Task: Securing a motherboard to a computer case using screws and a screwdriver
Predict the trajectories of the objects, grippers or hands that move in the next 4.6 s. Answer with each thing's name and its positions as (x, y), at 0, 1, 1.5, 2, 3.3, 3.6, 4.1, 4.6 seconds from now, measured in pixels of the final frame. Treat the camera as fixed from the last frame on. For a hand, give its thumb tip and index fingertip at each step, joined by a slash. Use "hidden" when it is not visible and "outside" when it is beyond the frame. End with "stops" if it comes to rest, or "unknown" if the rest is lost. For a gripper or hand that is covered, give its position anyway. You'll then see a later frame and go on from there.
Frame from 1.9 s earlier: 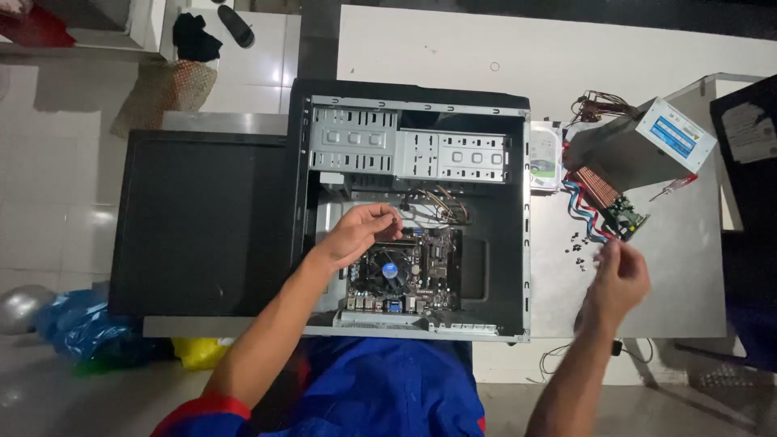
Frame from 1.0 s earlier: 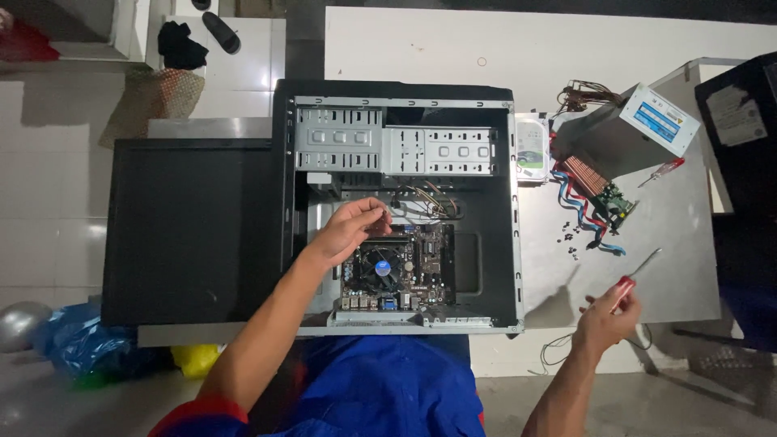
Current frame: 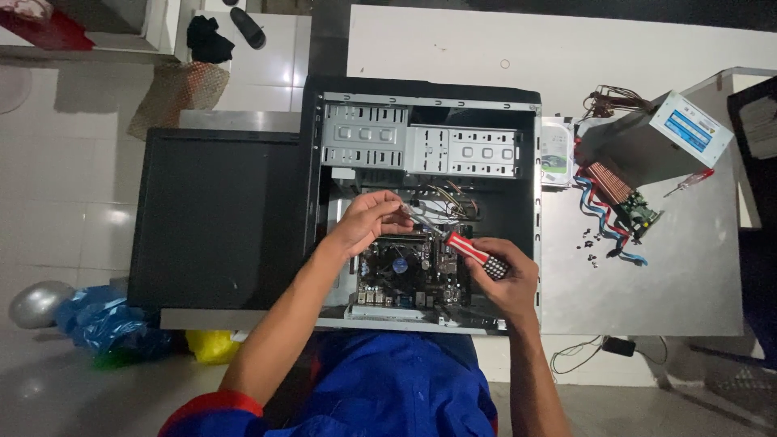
large screwdriver with stars-and-stripes handle: (460, 245) (453, 235) (454, 239) (452, 239) (450, 241) (448, 241) (454, 221) (398, 219)
left hand: (397, 203)/(403, 204) (402, 199)/(406, 201) (404, 203)/(404, 201) (406, 201)/(405, 200) (404, 205)/(405, 201) (405, 204)/(404, 200) (366, 178)/(375, 185) (360, 176)/(373, 187)
right hand: (465, 258)/(478, 245) (460, 257)/(467, 241) (458, 258)/(469, 245) (459, 259)/(470, 245) (456, 260)/(465, 246) (454, 260)/(465, 247) (462, 236)/(472, 220) (392, 226)/(399, 209)

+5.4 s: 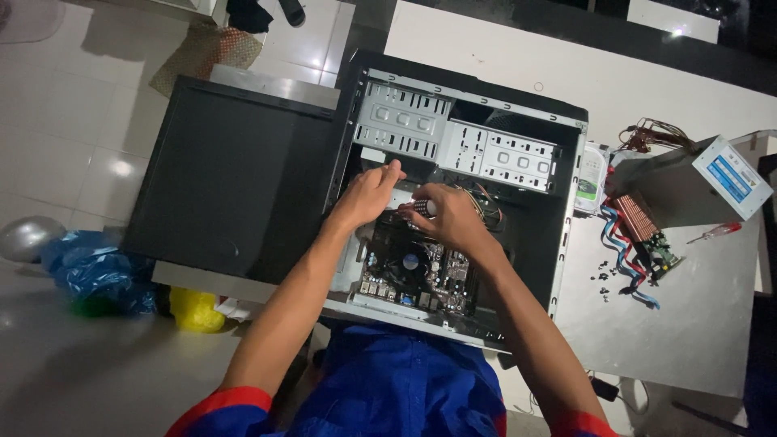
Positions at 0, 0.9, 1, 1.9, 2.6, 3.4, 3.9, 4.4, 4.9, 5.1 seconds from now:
large screwdriver with stars-and-stripes handle: (414, 209) (395, 197) (394, 196) (464, 179) (472, 174) (469, 171) (468, 169) (464, 175) (422, 195) (410, 198)
small screw: hidden hidden hidden (397, 192) (406, 177) (401, 174) (397, 170) (409, 183) hidden hidden
left hand: (398, 159)/(401, 174) (393, 149)/(402, 167) (391, 148)/(400, 163) (394, 156)/(407, 170) (400, 177)/(404, 172) (394, 171)/(400, 167) (390, 160)/(399, 155) (372, 140)/(391, 140) (339, 131)/(366, 140) (339, 131)/(365, 140)
right hand: (405, 213)/(412, 199) (382, 210)/(387, 190) (379, 208)/(386, 188) (491, 165)/(494, 160) (507, 162)/(507, 157) (487, 176)/(501, 156) (482, 172)/(501, 153) (475, 177)/(494, 159) (412, 203)/(423, 177) (399, 210)/(406, 184)

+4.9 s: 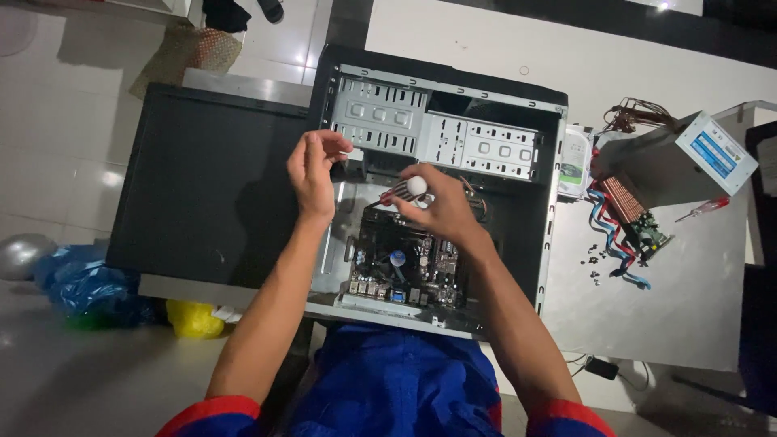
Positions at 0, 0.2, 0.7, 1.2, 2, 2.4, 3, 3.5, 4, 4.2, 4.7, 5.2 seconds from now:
large screwdriver with stars-and-stripes handle: (402, 192) (391, 196) (386, 199) (388, 197) (387, 191) (382, 194) (384, 193) (382, 191) (388, 194) (390, 194) (393, 201) (390, 203)
left hand: (311, 133)/(340, 139) (311, 132)/(340, 140) (311, 133)/(341, 140) (312, 133)/(342, 142) (321, 133)/(350, 145) (369, 149)/(384, 153) (395, 193)/(390, 155) (389, 193)/(388, 145) (391, 190)/(393, 148) (392, 192)/(392, 155) (394, 203)/(393, 148) (394, 210)/(398, 153)
right hand: (392, 200)/(402, 174) (380, 208)/(386, 181) (373, 213)/(378, 185) (377, 209)/(380, 183) (371, 201)/(378, 176) (369, 204)/(373, 180) (374, 205)/(378, 173) (378, 197)/(377, 181) (382, 196)/(374, 176) (378, 197)/(378, 175) (377, 207)/(374, 183) (378, 210)/(371, 189)

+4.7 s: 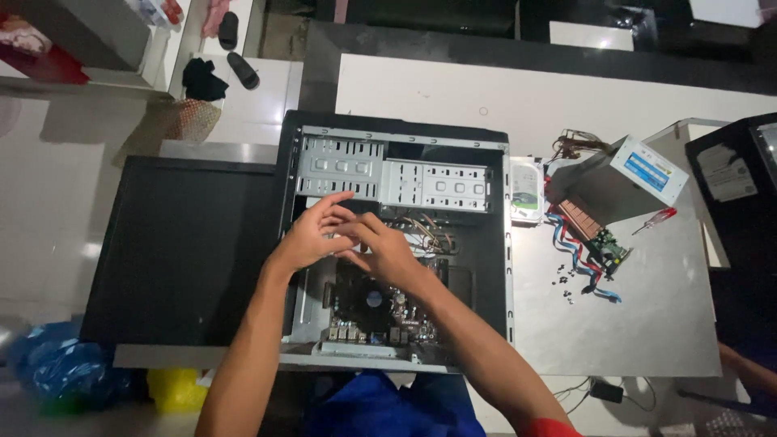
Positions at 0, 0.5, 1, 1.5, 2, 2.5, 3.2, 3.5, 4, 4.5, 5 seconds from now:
left hand: (357, 245)/(354, 195) (359, 252)/(359, 199) (359, 254)/(359, 208) (362, 254)/(361, 209) (358, 252)/(359, 208) (354, 245)/(356, 202) (351, 245)/(343, 190) (353, 242)/(346, 195) (345, 241)/(341, 193) (343, 240)/(341, 191) (343, 243)/(336, 186)

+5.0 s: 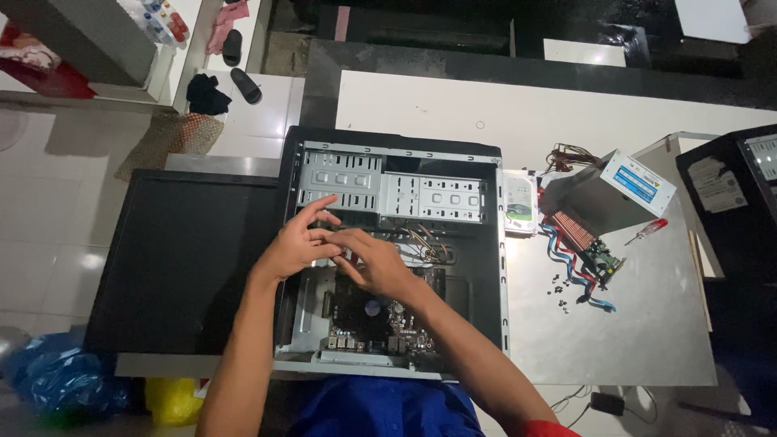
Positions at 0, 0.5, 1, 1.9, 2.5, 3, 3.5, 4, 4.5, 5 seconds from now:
large screwdriver with stars-and-stripes handle: (342, 254) (341, 253) (340, 251) (340, 254) (332, 249) (328, 247) (327, 243) stops
left hand: (342, 253)/(335, 199) (342, 249)/(338, 202) (342, 247)/(343, 206) (339, 253)/(344, 207) (313, 211)/(328, 198) (260, 195)/(283, 193) stops
right hand: (335, 257)/(326, 240) (335, 259)/(325, 237) (335, 258)/(328, 237) (329, 261)/(320, 240) (331, 262)/(320, 251) (331, 252)/(328, 255) (333, 259)/(334, 256) (327, 258)/(325, 251) (325, 256)/(331, 253) (330, 257)/(335, 255)

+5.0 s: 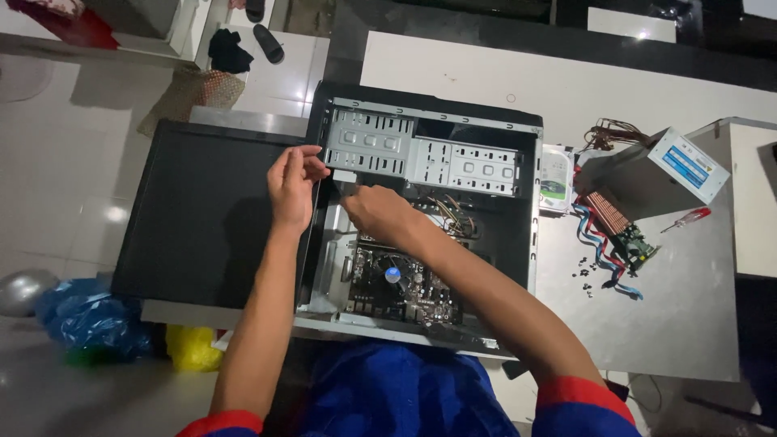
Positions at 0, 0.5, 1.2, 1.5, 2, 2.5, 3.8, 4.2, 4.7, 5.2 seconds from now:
large screwdriver with stars-and-stripes handle: (351, 202) (353, 200) (351, 197) (357, 198) (351, 199) (351, 199) (468, 204) (620, 324) (544, 289) (546, 286)
left hand: (295, 148)/(317, 149) (297, 149)/(317, 149) (297, 150)/(318, 149) (299, 150)/(319, 148) (301, 150)/(319, 148) (301, 150)/(319, 149) (317, 153)/(333, 153) (341, 133)/(342, 122) (336, 126)/(341, 118) (338, 124)/(343, 118)
right hand: (355, 219)/(361, 218) (354, 220)/(359, 214) (357, 217)/(348, 203) (361, 218)/(356, 208) (358, 213)/(353, 207) (358, 213)/(361, 214) (494, 216)/(497, 188) (616, 318)/(615, 303) (537, 298)/(554, 293) (569, 287)/(573, 295)

